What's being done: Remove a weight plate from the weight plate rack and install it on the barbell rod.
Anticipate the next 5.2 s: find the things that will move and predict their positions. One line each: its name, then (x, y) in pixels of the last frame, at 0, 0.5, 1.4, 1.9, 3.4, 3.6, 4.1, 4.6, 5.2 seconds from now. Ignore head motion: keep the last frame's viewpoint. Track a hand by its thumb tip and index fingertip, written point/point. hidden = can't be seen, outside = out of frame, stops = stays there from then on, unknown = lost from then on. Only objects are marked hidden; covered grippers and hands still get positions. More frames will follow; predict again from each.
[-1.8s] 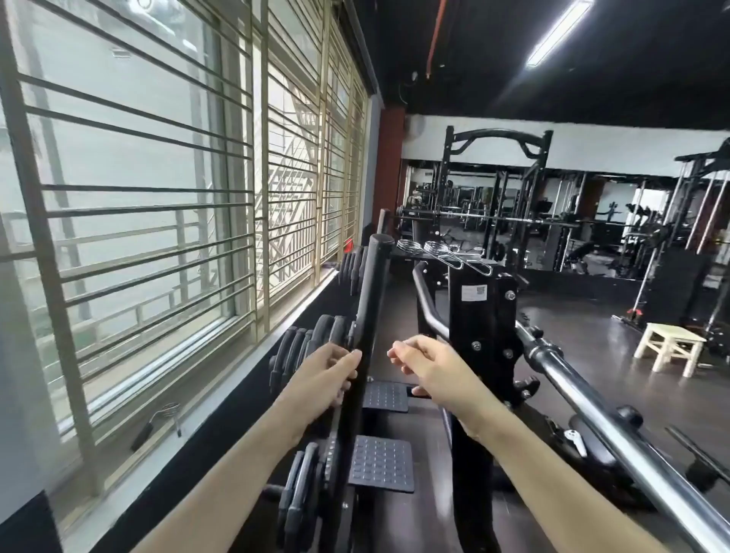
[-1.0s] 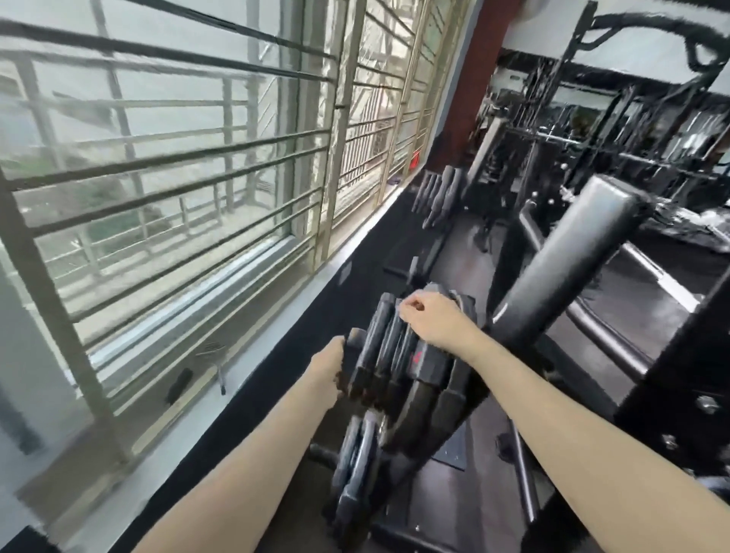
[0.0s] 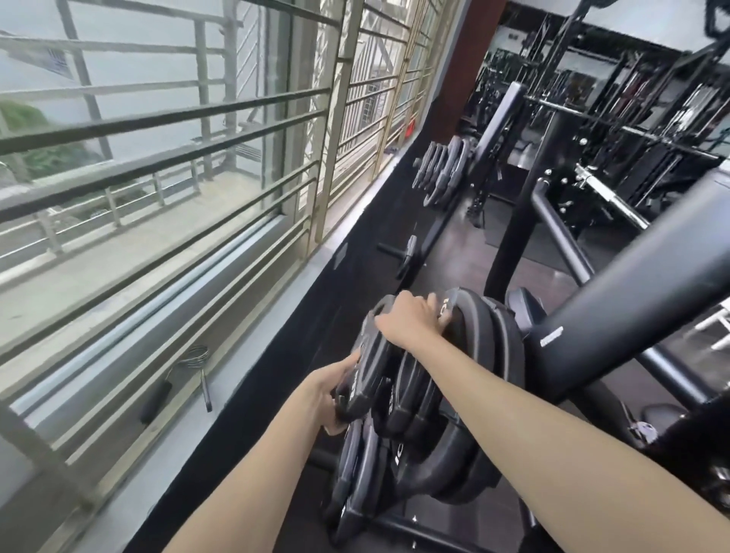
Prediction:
black 2.5 kg weight plate: (365, 360) (361, 270) hidden hidden hidden outside outside outside outside
left hand: (377, 356)/(362, 396) (300, 237)/(309, 272) unknown
right hand: (383, 315)/(395, 307) (412, 252)/(424, 224) unknown

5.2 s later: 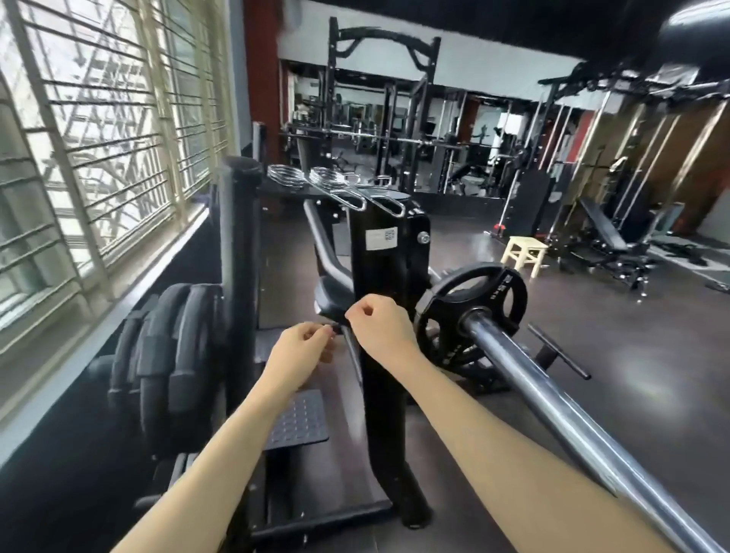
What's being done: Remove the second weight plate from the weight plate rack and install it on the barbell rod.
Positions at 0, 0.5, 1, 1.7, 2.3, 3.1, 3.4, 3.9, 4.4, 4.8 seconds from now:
black 2.5 kg weight plate: (125, 363) (125, 363) (122, 376) (73, 375) (48, 266) (721, 531) outside outside outside (659, 537)
left hand: (326, 328)/(335, 337) (61, 382)/(58, 392) (59, 370)/(115, 407) (94, 371)/(107, 399) outside/(11, 274) (629, 423)/(604, 445) (718, 518)/(678, 518) outside outside outside/(668, 509)
right hand: (354, 308)/(348, 320) (125, 317)/(120, 336) (91, 336)/(131, 318) (68, 344)/(79, 323) (84, 264)/(75, 221) outside outside outside outside (708, 513)/(685, 523)

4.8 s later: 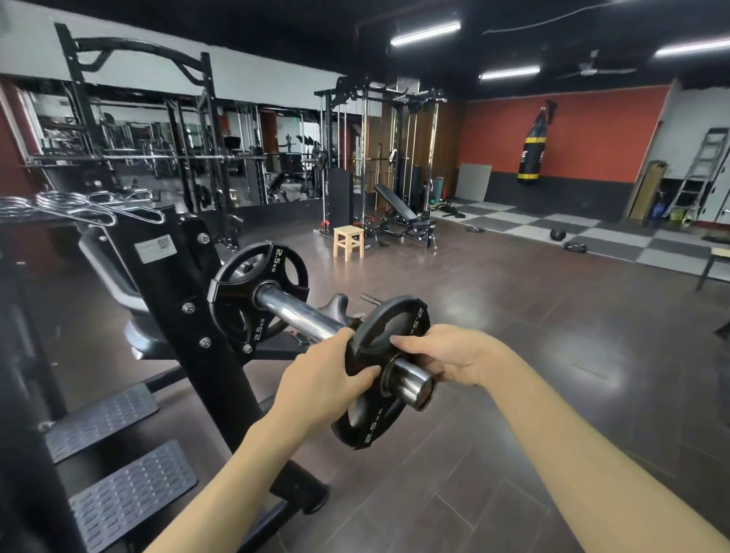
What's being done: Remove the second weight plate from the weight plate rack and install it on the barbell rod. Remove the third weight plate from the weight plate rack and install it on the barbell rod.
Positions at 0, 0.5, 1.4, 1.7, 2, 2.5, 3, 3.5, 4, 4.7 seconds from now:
black 2.5 kg weight plate: (382, 372) (305, 322) (267, 296) stops
left hand: (379, 363)/(365, 348) (287, 318)/(242, 284) (248, 302)/(228, 285) (244, 302)/(224, 285) (200, 295)/(201, 298) outside outside outside outside outside
right hand: (389, 341)/(390, 356) (306, 297)/(319, 311) (262, 277)/(270, 281) (261, 276)/(281, 280) (259, 269)/(260, 279) outside outside outside outside outside

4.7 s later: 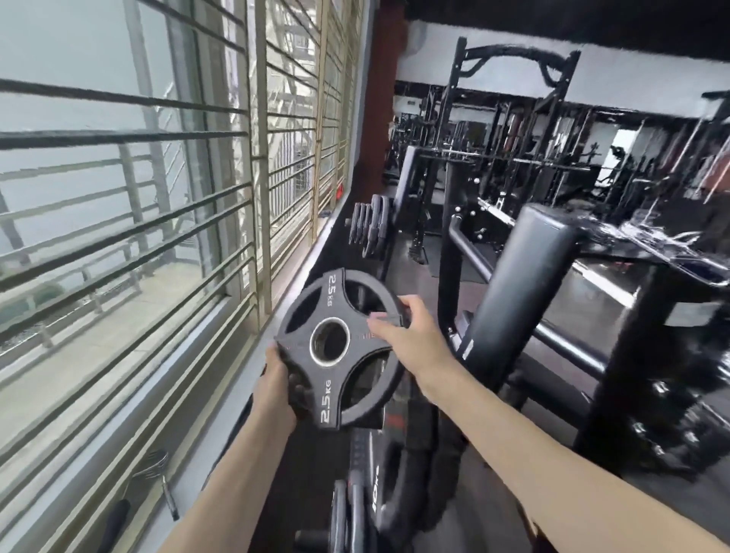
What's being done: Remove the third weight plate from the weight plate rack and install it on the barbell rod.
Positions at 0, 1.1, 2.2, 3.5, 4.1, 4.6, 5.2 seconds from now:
black 2.5 kg weight plate: (339, 348) hidden outside outside outside outside outside

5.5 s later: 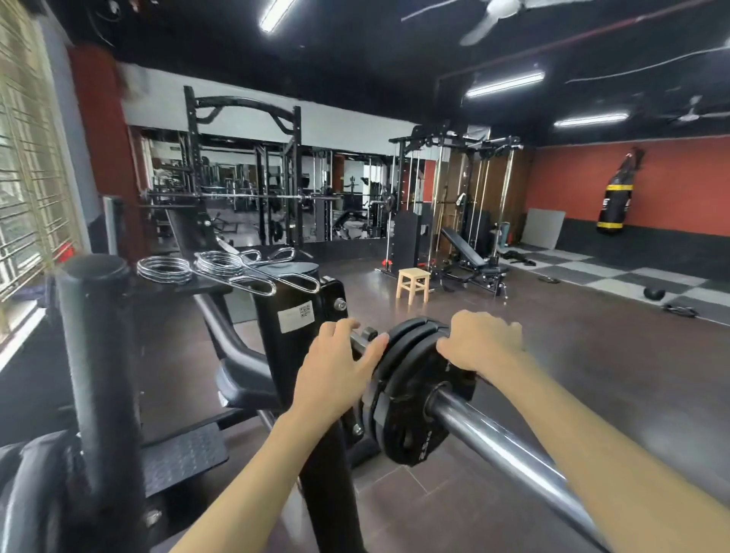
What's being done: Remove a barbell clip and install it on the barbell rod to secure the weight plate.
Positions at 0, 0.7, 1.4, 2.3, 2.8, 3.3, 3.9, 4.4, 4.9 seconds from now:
chrome spring barbell clip: (237, 266) (240, 265) (493, 319) outside outside outside outside outside outside
left hand: (385, 336)/(365, 322) (289, 325)/(298, 345) (446, 277)/(491, 318) outside outside outside outside outside (681, 542)/outside
right hand: (440, 338)/(457, 348) (287, 281)/(302, 294) (549, 344)/(557, 361) outside outside outside outside (717, 529)/outside outside/(707, 501)

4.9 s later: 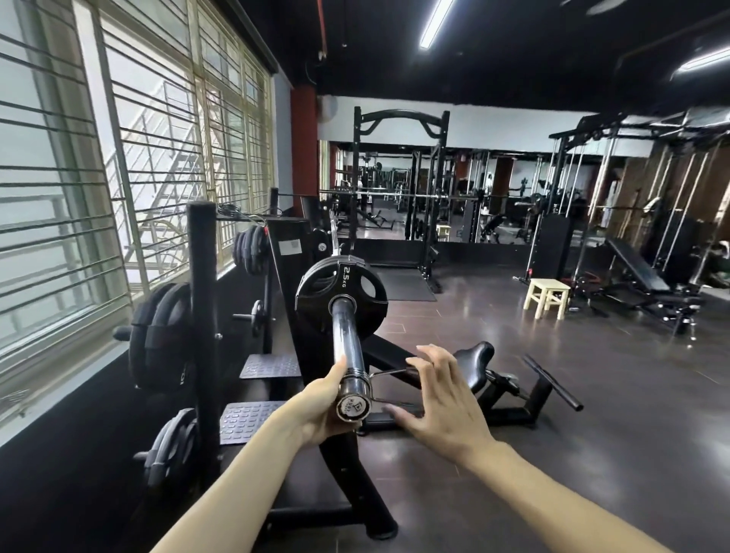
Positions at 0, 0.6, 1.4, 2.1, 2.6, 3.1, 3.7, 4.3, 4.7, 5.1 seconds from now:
chrome spring barbell clip: (372, 390) (376, 390) (373, 369) (362, 324) (359, 310) stops
left hand: (352, 357)/(369, 391) (368, 364)/(360, 397) (371, 348)/(368, 378) (359, 306)/(361, 328) (358, 295)/(358, 314) (356, 294)/(355, 321) (337, 266)/(323, 253) (340, 268)/(328, 253) (340, 267)/(329, 254) (300, 238)/(304, 248)
right hand: (387, 400)/(411, 366) (418, 354)/(428, 408) (422, 359)/(413, 395) (405, 316)/(397, 332) (395, 304)/(385, 317) (394, 304)/(385, 320) (356, 279)/(363, 266) (357, 275)/(365, 267) (363, 271)/(364, 268) (383, 264)/(379, 270)

